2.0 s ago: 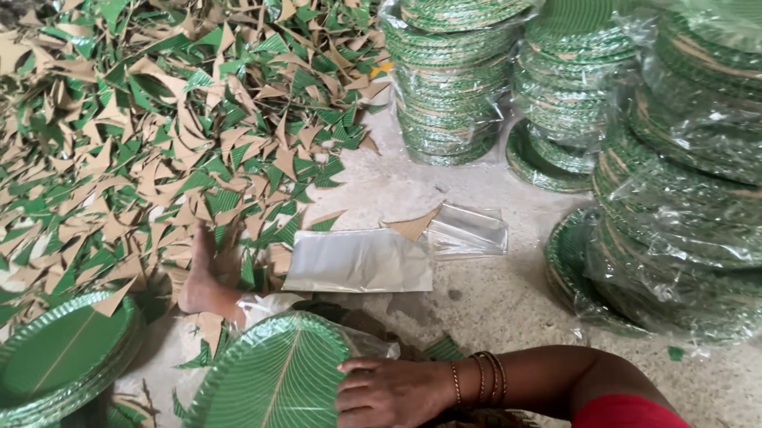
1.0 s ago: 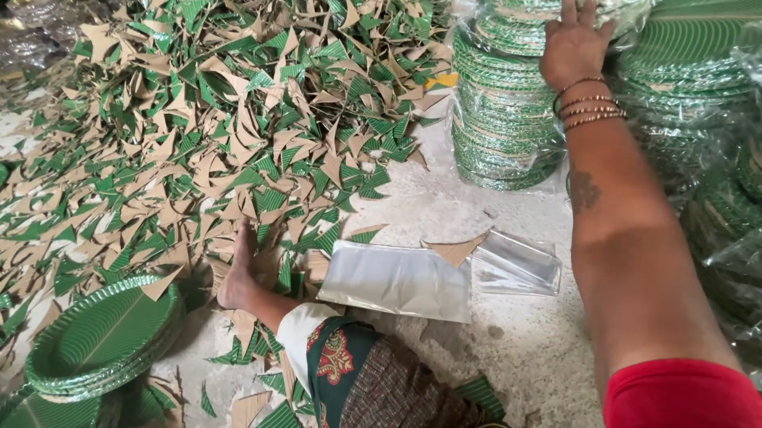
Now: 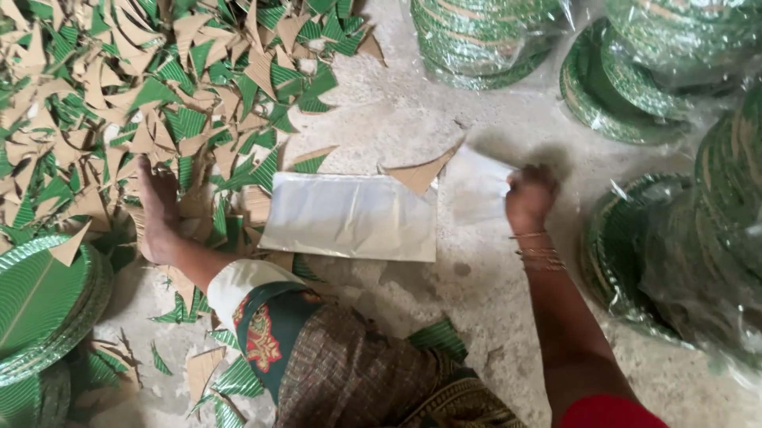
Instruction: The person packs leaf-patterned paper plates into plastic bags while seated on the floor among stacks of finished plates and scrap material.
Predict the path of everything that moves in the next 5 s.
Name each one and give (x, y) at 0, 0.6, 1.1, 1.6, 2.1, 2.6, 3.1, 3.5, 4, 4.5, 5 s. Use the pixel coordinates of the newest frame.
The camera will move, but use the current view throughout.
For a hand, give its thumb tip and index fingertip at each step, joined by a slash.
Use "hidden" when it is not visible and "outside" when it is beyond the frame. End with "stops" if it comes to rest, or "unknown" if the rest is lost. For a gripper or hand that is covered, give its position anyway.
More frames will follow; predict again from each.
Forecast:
clear plastic bag: (476, 184) (223, 309) outside outside outside outside outside outside outside outside outside
left hand: (158, 219)/(167, 169) (266, 381)/(241, 353) outside/(136, 424) outside outside outside outside outside outside outside outside
right hand: (511, 183)/(514, 181) (370, 212)/(367, 208) (185, 333)/(186, 340) outside (178, 418)/(187, 417) outside (151, 420)/(167, 418) (151, 423)/(162, 408) outside outside (194, 402)/(197, 398)

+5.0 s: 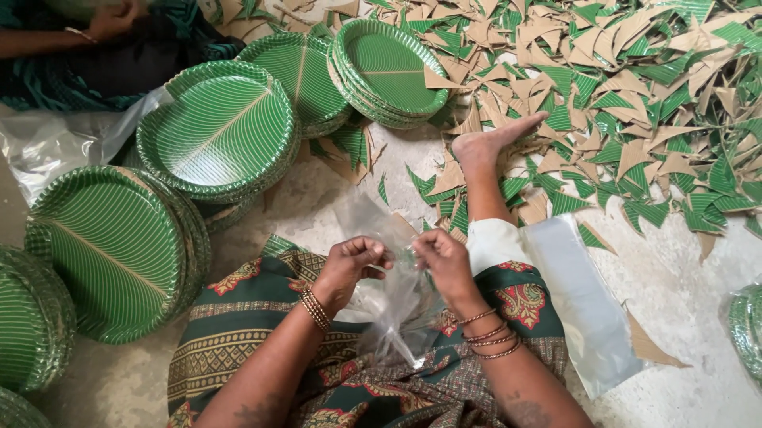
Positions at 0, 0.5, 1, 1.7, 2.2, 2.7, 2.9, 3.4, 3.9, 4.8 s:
clear plastic bag: (387, 283) (368, 229) (381, 232) (357, 228) (359, 230) (396, 229) (426, 231) (438, 254) (440, 259) (451, 256)
left hand: (381, 247)/(385, 254) (250, 203)/(258, 209) (279, 217)/(263, 201) (407, 270)/(399, 239) (397, 267)/(391, 239) (383, 275)/(375, 252) (373, 287)/(364, 264) (370, 290)/(358, 269) (368, 293)/(357, 269) (403, 238)/(400, 255)
right hand: (413, 246)/(414, 246) (484, 211)/(483, 212) (487, 207)/(480, 207) (405, 240)/(403, 236) (424, 233)/(414, 237) (520, 206)/(503, 199) (582, 223)/(557, 210) (621, 272)/(605, 269) (622, 289)/(614, 287) (579, 311)/(576, 308)

